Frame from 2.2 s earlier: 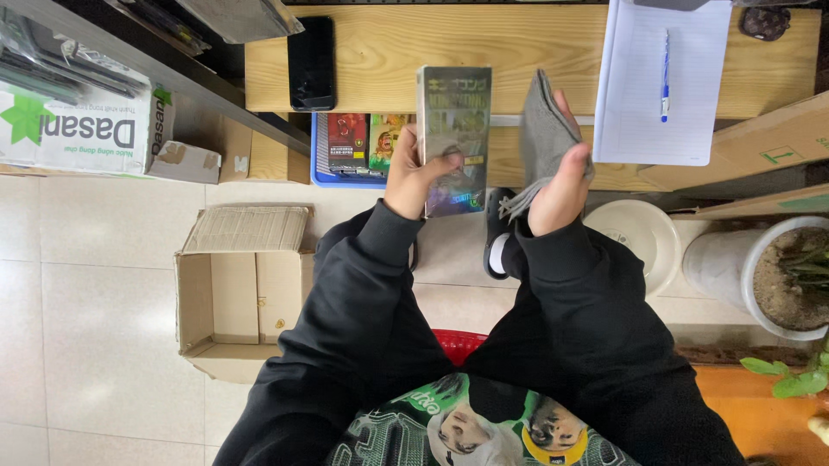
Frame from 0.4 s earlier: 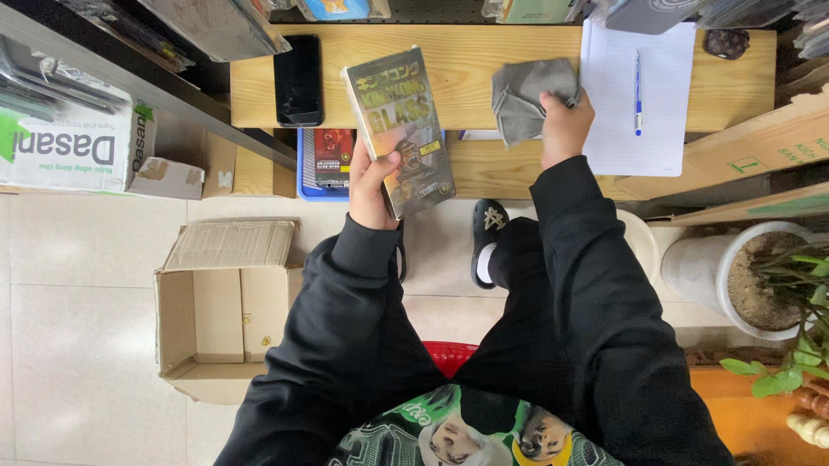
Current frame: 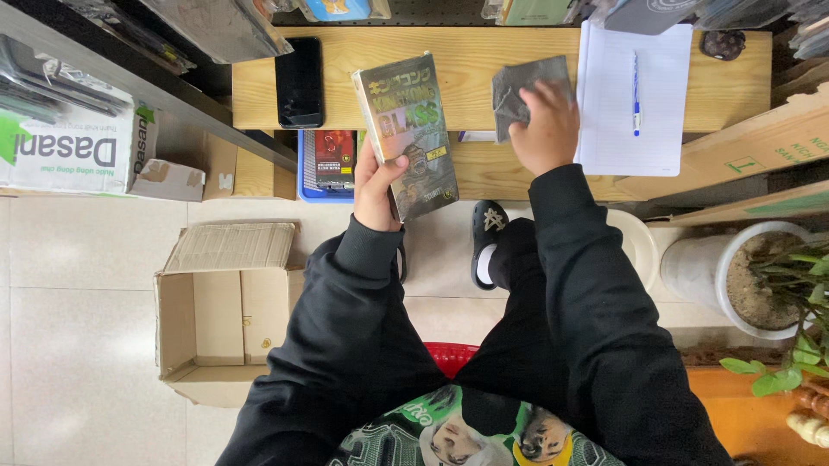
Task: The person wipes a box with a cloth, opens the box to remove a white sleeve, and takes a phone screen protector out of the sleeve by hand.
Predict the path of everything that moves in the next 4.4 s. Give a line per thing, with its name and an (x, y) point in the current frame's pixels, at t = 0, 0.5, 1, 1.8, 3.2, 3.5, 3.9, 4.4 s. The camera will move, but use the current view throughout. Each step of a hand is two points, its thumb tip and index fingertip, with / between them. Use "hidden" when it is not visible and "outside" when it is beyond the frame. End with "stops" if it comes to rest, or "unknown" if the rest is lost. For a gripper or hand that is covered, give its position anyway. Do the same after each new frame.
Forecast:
shiny printed screen protector box: (405, 137) (411, 140) (414, 142) (446, 146) (424, 173) (419, 176) (418, 177) (445, 174)
left hand: (407, 164)/(397, 123) (411, 164)/(403, 126) (415, 165)/(394, 122) (429, 183)/(427, 147) (468, 215)/(457, 137) (464, 214)/(457, 138) (466, 194)/(460, 140) (469, 211)/(462, 146)
right hand: (520, 127)/(523, 96) (517, 116)/(513, 95) (490, 122)/(506, 95) (496, 148)/(487, 110) (478, 171)/(480, 148) (479, 180)/(480, 150) (478, 187)/(482, 152) (506, 170)/(476, 162)

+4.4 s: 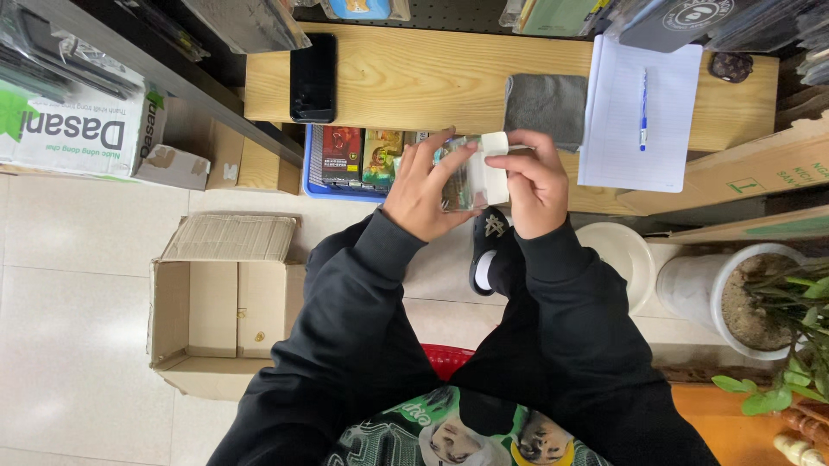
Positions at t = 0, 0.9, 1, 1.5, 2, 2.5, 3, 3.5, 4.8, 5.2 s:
shiny printed screen protector box: (456, 175) (454, 158) (453, 158) (483, 137) (461, 124) (450, 146) (456, 144) (424, 140) (430, 129) (436, 133)
left hand: (477, 214)/(475, 148) (473, 182)/(429, 121) (473, 179)/(424, 121) (435, 150)/(397, 128) (423, 151)/(406, 141) (447, 168)/(409, 136) (437, 162)/(407, 121) (379, 142)/(393, 116) (379, 135)/(358, 124) (403, 133)/(373, 121)
right hand: (518, 175)/(489, 165) (457, 200)/(481, 202) (453, 195)/(471, 192) (525, 156)/(543, 150) (524, 144)/(543, 129) (515, 141)/(482, 135) (527, 147)/(501, 143) (482, 198)/(493, 170) (522, 139)/(485, 145) (513, 127)/(487, 126)

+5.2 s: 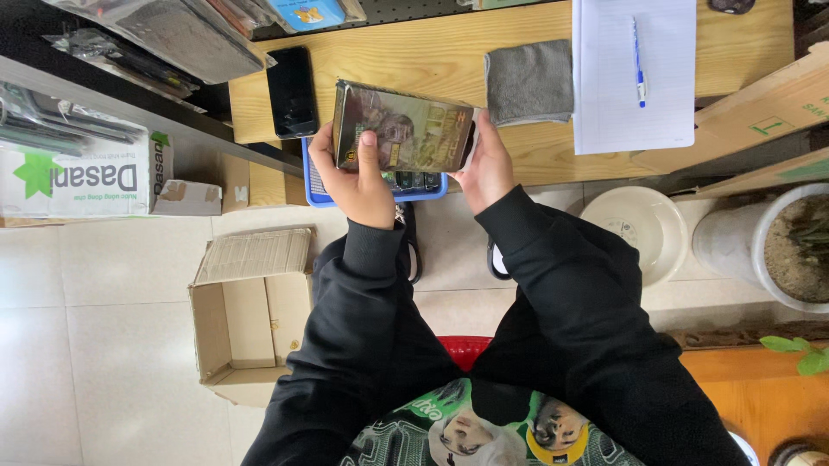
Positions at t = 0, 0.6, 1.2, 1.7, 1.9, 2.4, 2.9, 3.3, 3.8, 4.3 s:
shiny printed screen protector box: (404, 129) (375, 131) (333, 99) (359, 90) stops
stack of white sleeves: hidden (464, 145) (499, 113) (459, 135) (447, 139) (374, 131) (312, 48) (350, 72) (359, 75) (383, 87)
left hand: (367, 137)/(336, 130) (322, 139)/(308, 138) (302, 138)/(302, 152) (361, 132)/(361, 157) (364, 125)/(368, 147) (432, 147)/(403, 123) (426, 90)/(414, 83) (430, 89)/(413, 72) (426, 88)/(418, 76) (428, 103)/(405, 94)
right hand: (481, 109)/(459, 113) (470, 125)/(466, 125) (538, 99)/(559, 88) (519, 113)/(543, 101) (509, 115)/(534, 100) (480, 111)/(489, 92) (433, 84)/(435, 19) (457, 86)/(463, 67) (455, 92)/(460, 84) (461, 115)/(460, 113)

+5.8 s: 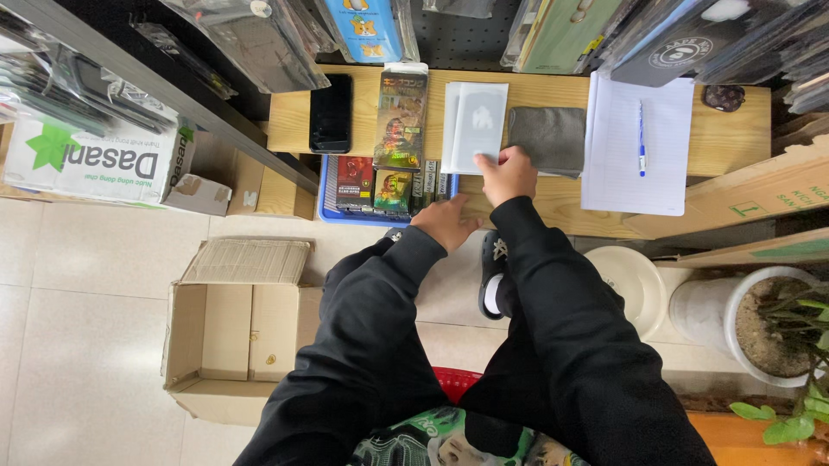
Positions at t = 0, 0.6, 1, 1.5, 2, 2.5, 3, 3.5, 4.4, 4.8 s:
single white sleeve: (479, 128) (468, 124) (478, 139) (455, 199) (462, 209) (476, 245) (501, 276) (499, 285) (467, 237) (453, 227)
black glass screen protector: hidden hidden hidden hidden (466, 151) (490, 182) (534, 203) (542, 195) (472, 232) (461, 222)
left hand: (481, 224)/(468, 204) (485, 225)/(467, 208) (419, 150)/(451, 137) (420, 164)/(489, 180) (438, 182)/(500, 208) (451, 210)/(516, 251) (510, 317)/(537, 280) (485, 243)/(551, 275) (444, 208)/(505, 220) (433, 200)/(490, 206)
right hand: (476, 167)/(494, 170) (481, 156)/(491, 155) (494, 189)/(499, 188) (475, 286)/(453, 274) (460, 250)/(459, 240) (531, 195)/(484, 157) (583, 184)/(547, 146) (600, 158)/(566, 133) (534, 171)/(534, 176) (516, 196)/(515, 167)

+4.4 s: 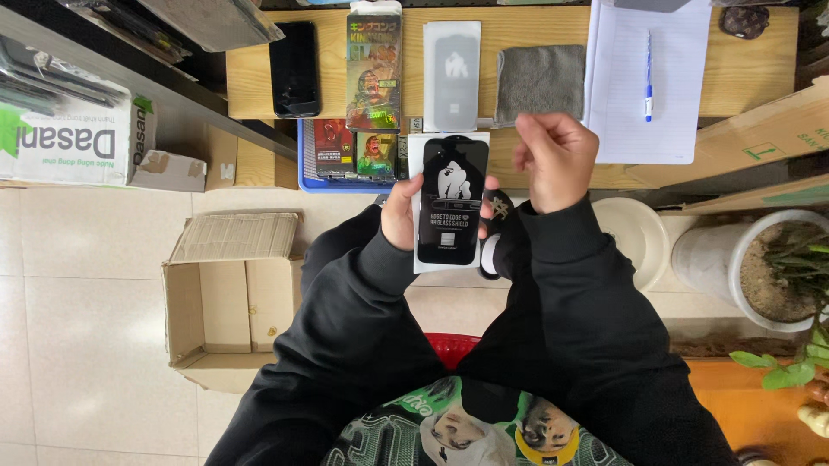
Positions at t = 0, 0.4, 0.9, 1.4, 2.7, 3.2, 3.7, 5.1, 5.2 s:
single white sleeve: (447, 205) (431, 194) (425, 190) (377, 166) (391, 171) (423, 188) (439, 203) (443, 209) (444, 209)
black glass screen protector: (452, 199) (440, 189) (435, 186) (391, 162) (407, 167) (434, 184) (453, 205) stops
left hand: (419, 174)/(489, 183) (406, 165)/(471, 167) (406, 167)/(453, 160) (350, 144)/(420, 123) (367, 145)/(430, 130) (398, 149)/(447, 147) (432, 182)/(484, 185) (437, 176)/(485, 207) (435, 174)/(485, 206)
right hand: (521, 123)/(522, 129) (498, 156)/(495, 122) (443, 234)/(423, 168) (406, 295)/(377, 248) (406, 297)/(375, 250) (431, 254)/(399, 211) (498, 194)/(481, 123) (480, 210)/(467, 135) (476, 211)/(467, 136)

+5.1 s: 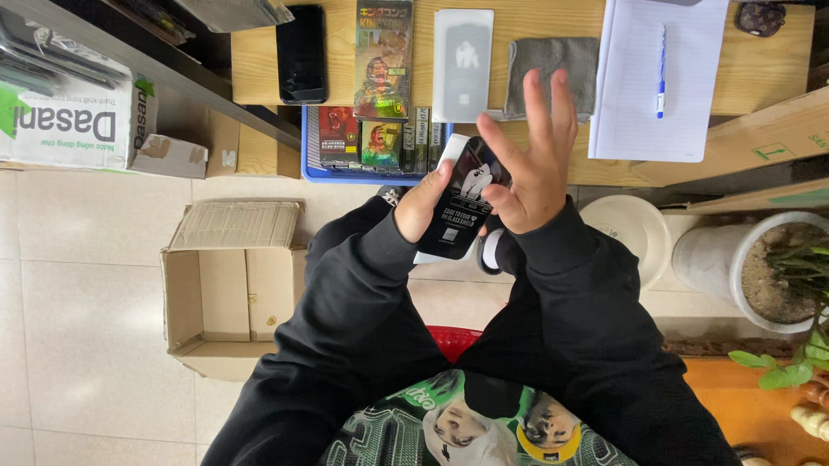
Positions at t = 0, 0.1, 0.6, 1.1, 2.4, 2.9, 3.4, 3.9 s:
single white sleeve: (453, 201) (454, 200) (438, 188) (439, 180) (397, 157) (397, 159) (395, 159) (402, 164)
black glass screen protector: (465, 198) (466, 198) (448, 180) (448, 176) (395, 138) (396, 143) (392, 143) (411, 147)
left hand: (449, 167)/(496, 200) (447, 164)/(496, 199) (415, 160)/(479, 159) (419, 148)/(472, 153) (351, 125)/(408, 98) (344, 128)/(368, 90) (341, 129)/(369, 93) (364, 122)/(411, 105)
right hand: (493, 203)/(482, 125) (489, 203)/(483, 126) (499, 188)/(492, 114) (488, 197)/(483, 120) (445, 268)/(417, 210) (463, 249)/(430, 196) (472, 244)/(446, 186) (456, 262)/(431, 210)

